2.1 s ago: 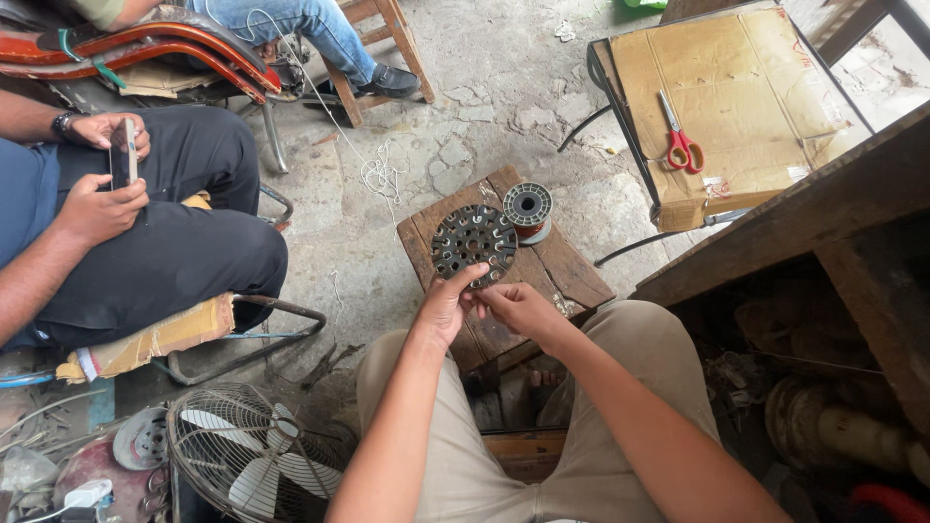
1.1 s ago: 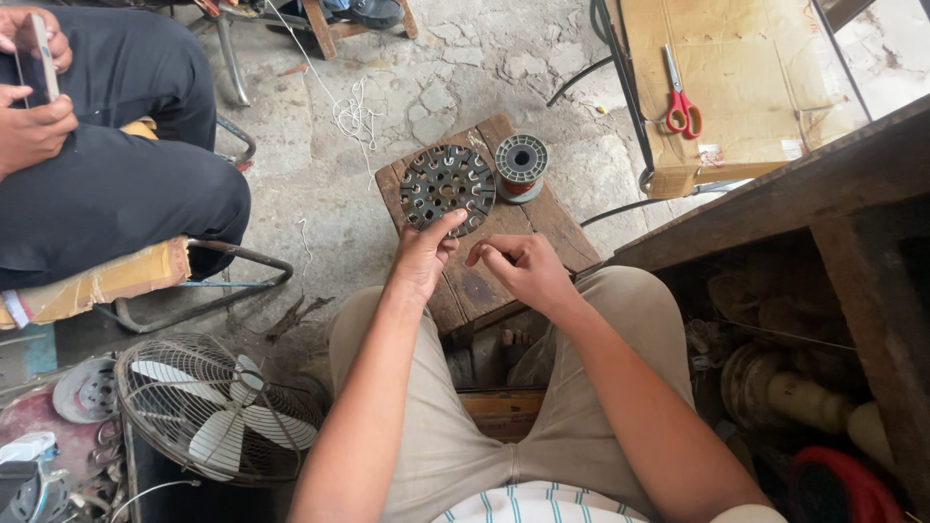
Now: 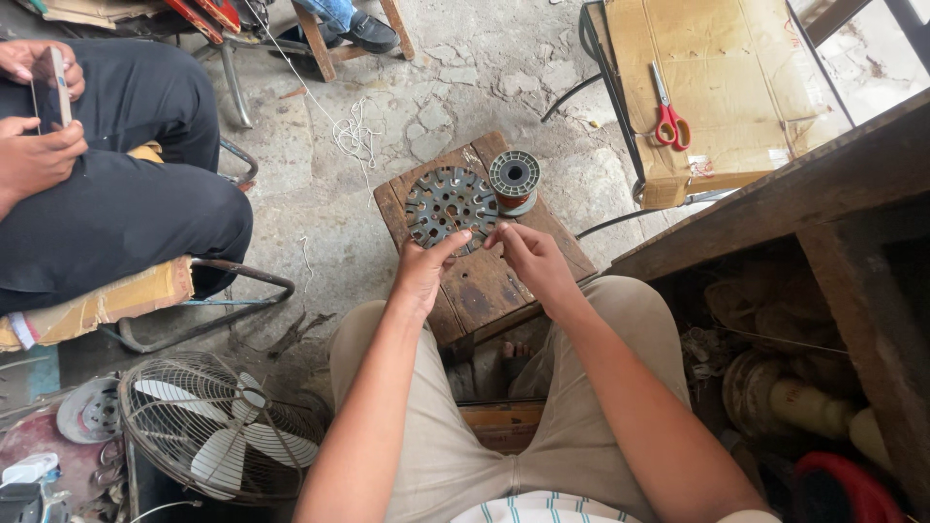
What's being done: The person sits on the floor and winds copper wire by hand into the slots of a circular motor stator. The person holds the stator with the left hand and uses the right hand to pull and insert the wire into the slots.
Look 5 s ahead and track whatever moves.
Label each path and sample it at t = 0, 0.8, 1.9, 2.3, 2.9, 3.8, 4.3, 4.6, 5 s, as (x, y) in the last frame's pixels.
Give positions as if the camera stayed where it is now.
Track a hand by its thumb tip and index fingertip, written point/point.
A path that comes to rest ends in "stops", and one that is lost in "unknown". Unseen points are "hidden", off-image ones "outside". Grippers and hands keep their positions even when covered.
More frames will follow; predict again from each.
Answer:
thin copper wire strand: (490, 230) (481, 238) hidden hidden hidden hidden (478, 234) (465, 232) hidden
left hand: (464, 236)/(458, 223) (456, 234)/(453, 222) (473, 241)/(472, 240) (465, 236)/(466, 234) (466, 236)/(463, 230) (466, 234)/(467, 226) (457, 236)/(451, 219) (452, 233)/(446, 214) (466, 240)/(465, 230)
right hand: (501, 227)/(487, 250) (489, 240)/(490, 261) (477, 259)/(480, 284) (470, 274)/(468, 270) (473, 269)/(466, 268) (499, 224)/(480, 238) (488, 237)/(486, 259) (480, 244)/(478, 263) (473, 260)/(470, 273)

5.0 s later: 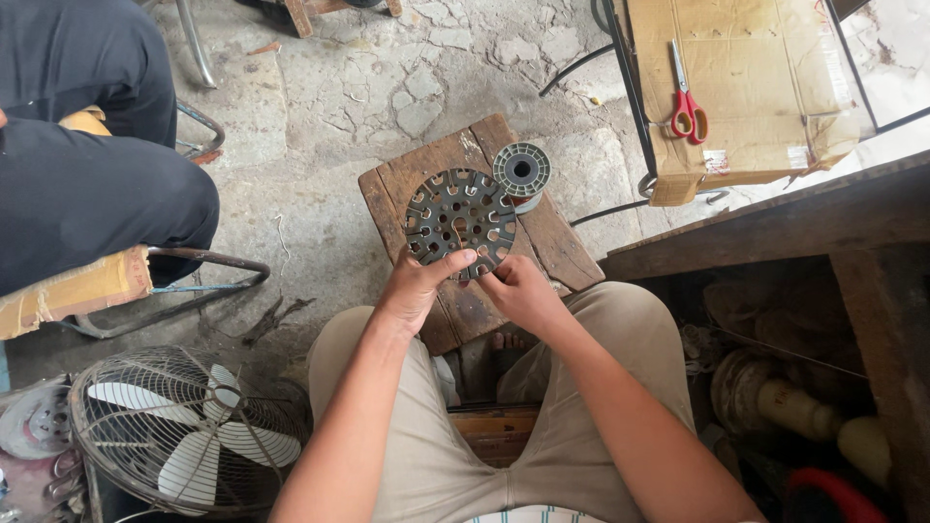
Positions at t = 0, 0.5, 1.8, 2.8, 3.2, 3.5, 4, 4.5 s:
thin copper wire strand: hidden hidden hidden (472, 255) (451, 263) (457, 270) hidden hidden
left hand: (468, 258)/(467, 244) (466, 252)/(463, 235) (463, 252)/(454, 229) (467, 252)/(468, 243) (459, 242)/(455, 227) (461, 242)/(455, 224) (468, 247)/(468, 243) (466, 251)/(460, 231)
right hand: (474, 273)/(468, 286) (463, 282)/(472, 293) (506, 239)/(492, 264) (476, 277)/(475, 298) (464, 277)/(456, 287) (470, 276)/(460, 286) (491, 251)/(472, 269) (496, 249)/(487, 274)

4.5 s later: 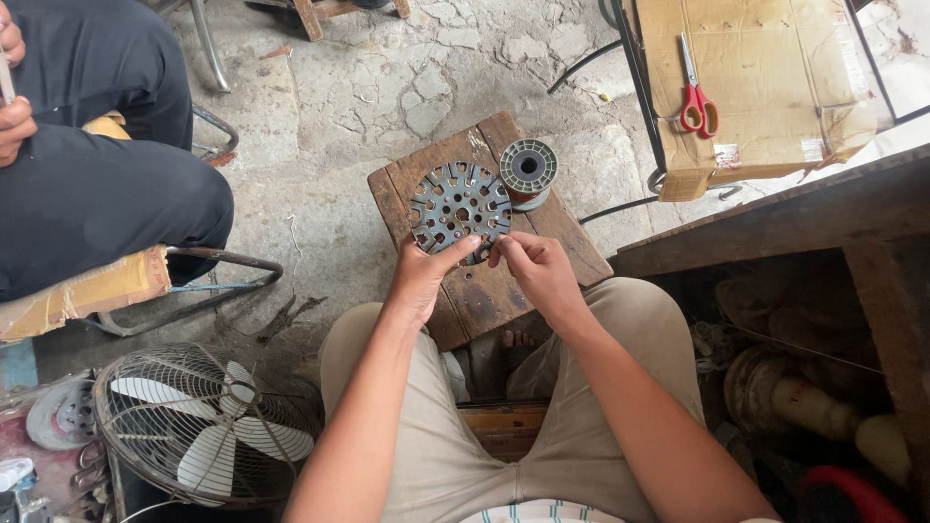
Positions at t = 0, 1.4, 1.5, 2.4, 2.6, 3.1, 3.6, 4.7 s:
right hand: (502, 240)/(493, 265) (498, 234)/(471, 237) (491, 238)/(465, 239) (507, 228)/(486, 245) (499, 233)/(490, 258) (488, 246)/(481, 266) (489, 258)/(490, 272) (489, 254)/(473, 258)

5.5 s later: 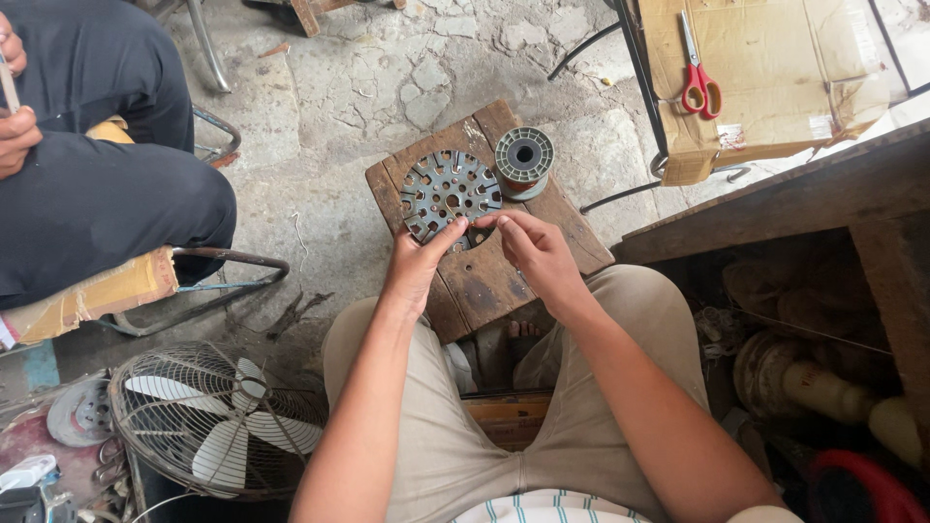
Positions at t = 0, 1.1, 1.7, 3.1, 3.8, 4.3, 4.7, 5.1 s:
round slotted metal motor stator: (452, 200) (455, 202) (456, 202) (443, 199) (477, 210) (454, 197) (434, 189) (442, 192)
thin copper wire strand: hidden hidden hidden (477, 235) (468, 228) (461, 222) (459, 241) (461, 244)
left hand: (459, 225)/(458, 208) (461, 222)/(459, 208) (461, 222)/(461, 206) (454, 226)/(445, 205) (479, 239)/(479, 219) (468, 225)/(464, 214) (452, 217)/(442, 192) (458, 218)/(451, 198)
right hand: (502, 221)/(477, 225) (503, 225)/(476, 229) (516, 216)/(491, 225) (487, 240)/(483, 255) (486, 257)/(501, 278) (473, 260)/(470, 267) stops

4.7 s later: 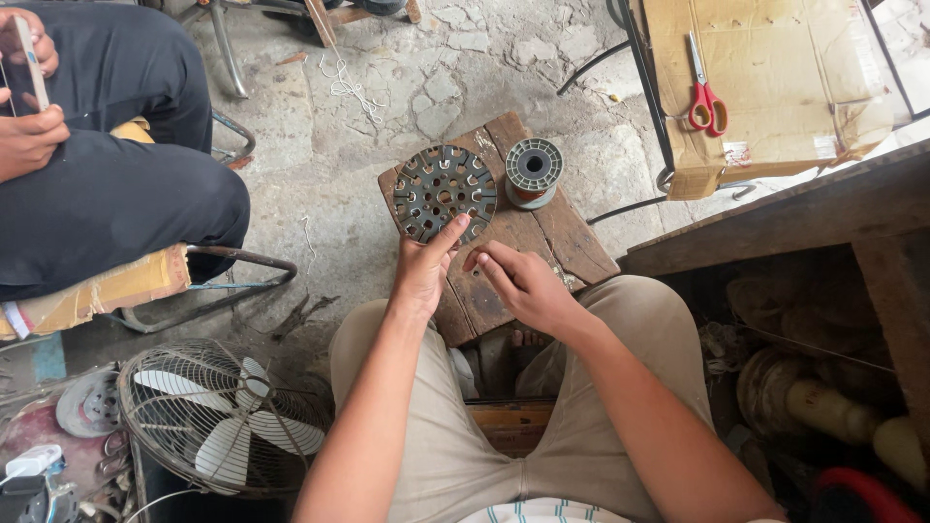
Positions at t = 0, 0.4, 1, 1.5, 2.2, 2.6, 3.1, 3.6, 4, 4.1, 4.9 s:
round slotted metal motor stator: (445, 196) (453, 199) (472, 206) (470, 208) (466, 211) (464, 210) (465, 211) (464, 207) (464, 211) stops
left hand: (462, 224)/(452, 200) (467, 225)/(461, 206) (481, 228)/(481, 219) (485, 240)/(479, 219) (482, 239)/(476, 217) (482, 240)/(473, 216) (481, 238)/(470, 213) (482, 236)/(472, 209) (479, 237)/(469, 212) (481, 237)/(471, 215) (486, 241)/(479, 216)
right hand: (480, 259)/(472, 267) (484, 262)/(475, 272) (511, 226)/(494, 244) (514, 230)/(510, 253) (511, 232)/(515, 260) (507, 233)/(510, 261) (503, 238)/(507, 262) (511, 229)/(505, 256) (503, 236)/(499, 259) (504, 234)/(499, 257) (512, 226)/(507, 253)

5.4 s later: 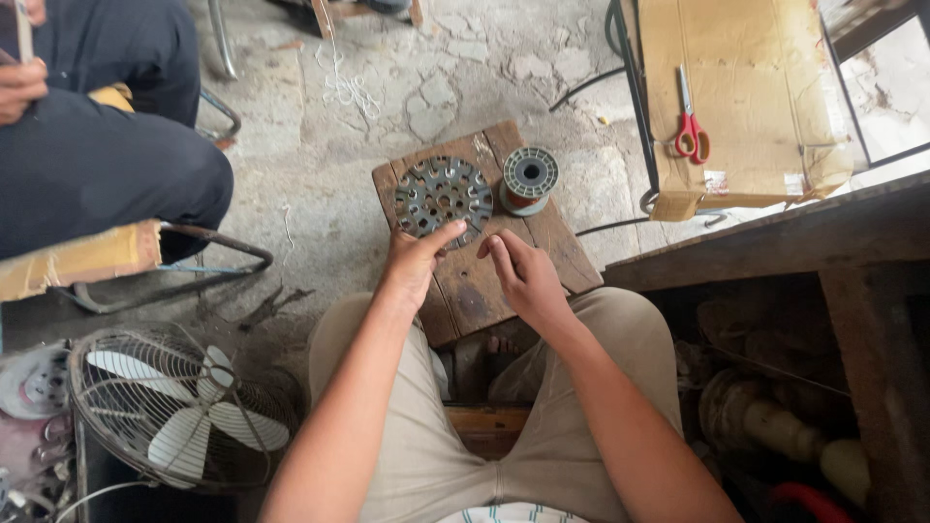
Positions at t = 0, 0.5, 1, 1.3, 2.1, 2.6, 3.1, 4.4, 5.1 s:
round slotted metal motor stator: (443, 202) (447, 202) (460, 209) (482, 219) (451, 198) (472, 206) (452, 200) (451, 194) (477, 205)
thin copper wire strand: (481, 231) (479, 237) (480, 238) (483, 233) (467, 239) (475, 235) (483, 231) (468, 246) hidden
left hand: (459, 230)/(452, 211) (460, 229)/(454, 213) (468, 236)/(467, 219) (486, 247)/(485, 230) (466, 228)/(460, 211) (481, 234)/(478, 217) (467, 230)/(460, 210) (466, 219)/(459, 203) (482, 224)/(477, 213)
right hand: (494, 243)/(487, 257) (488, 245)/(484, 263) (487, 249)/(482, 263) (486, 257)/(486, 266) (478, 256)/(469, 262) (511, 230)/(493, 244) (495, 242)/(495, 264) (479, 258)/(472, 263) (495, 235)/(483, 247)

